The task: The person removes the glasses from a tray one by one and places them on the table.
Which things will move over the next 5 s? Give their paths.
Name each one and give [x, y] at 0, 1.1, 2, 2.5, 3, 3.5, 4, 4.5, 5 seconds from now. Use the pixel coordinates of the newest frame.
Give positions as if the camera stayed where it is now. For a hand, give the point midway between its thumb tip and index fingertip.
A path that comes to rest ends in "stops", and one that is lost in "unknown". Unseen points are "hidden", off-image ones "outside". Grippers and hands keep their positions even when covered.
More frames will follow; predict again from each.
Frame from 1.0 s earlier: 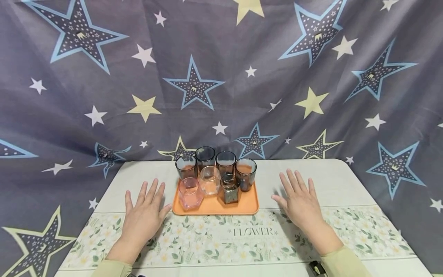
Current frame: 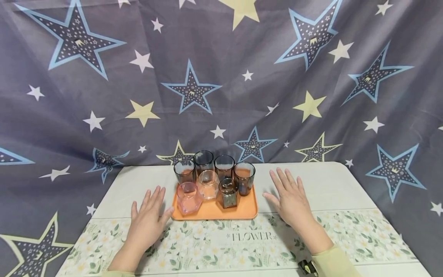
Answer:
left hand: [165, 197] [170, 201] [174, 205] stops
right hand: [263, 183] [252, 169] [245, 166] [242, 167] [241, 167] [240, 169] [238, 169] [238, 170] [244, 165]

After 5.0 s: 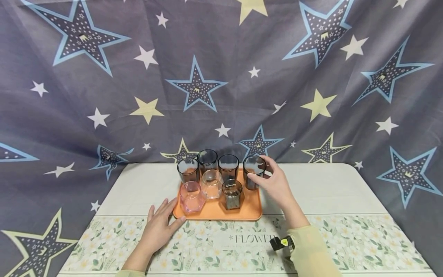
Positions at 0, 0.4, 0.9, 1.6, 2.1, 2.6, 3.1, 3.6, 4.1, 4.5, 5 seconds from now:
blue-gray glass tumbler: [253, 172] [262, 169] [270, 170] stops
right hand: [249, 164] [259, 161] [267, 161] [271, 162] [271, 163] [271, 156] [244, 154] [229, 155] [223, 157] [222, 159] [223, 160]

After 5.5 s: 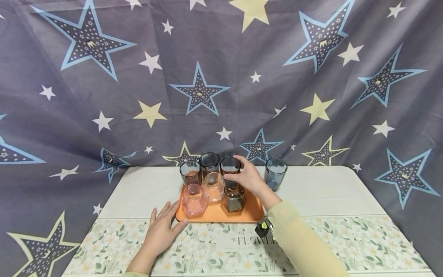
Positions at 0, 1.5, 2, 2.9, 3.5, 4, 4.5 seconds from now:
blue-gray glass tumbler: [230, 171] [249, 167] [263, 172] [287, 182] [302, 179] [304, 177] [301, 175]
right hand: [224, 165] [243, 159] [258, 165] [282, 172] [296, 170] [300, 168] [297, 166]

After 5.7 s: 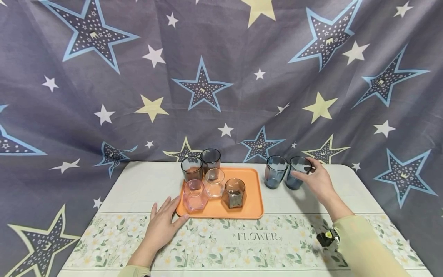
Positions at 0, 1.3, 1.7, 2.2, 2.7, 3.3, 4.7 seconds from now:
right hand: [294, 163] [284, 151] [264, 150] [240, 146] [220, 149] [206, 151] [206, 157]

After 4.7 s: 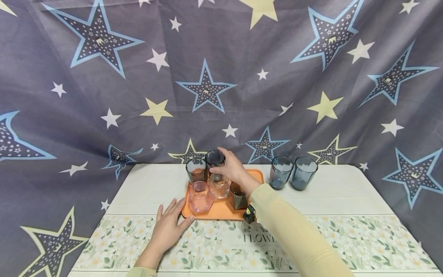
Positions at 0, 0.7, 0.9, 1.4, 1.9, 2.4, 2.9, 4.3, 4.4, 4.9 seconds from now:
blue-gray glass tumbler: [216, 163] [216, 163] [216, 163] [217, 158] [224, 153] [235, 150] [247, 152] [287, 171] [290, 173] [303, 182]
right hand: [210, 158] [209, 157] [210, 157] [212, 152] [219, 145] [230, 142] [242, 144] [283, 162] [285, 163] [298, 172]

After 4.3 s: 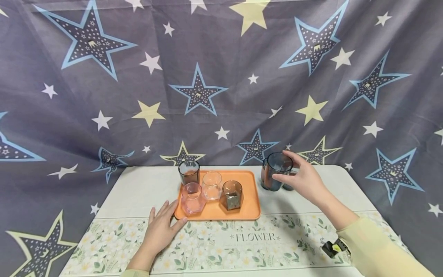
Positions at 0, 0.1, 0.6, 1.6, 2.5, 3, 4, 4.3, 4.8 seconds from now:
blue-gray glass tumbler: [277, 171] [280, 172] [292, 181] [312, 183] [317, 177] [315, 174] stops
right hand: [273, 162] [276, 163] [287, 171] [308, 173] [315, 168] [313, 165] [312, 164] [312, 164] [304, 153]

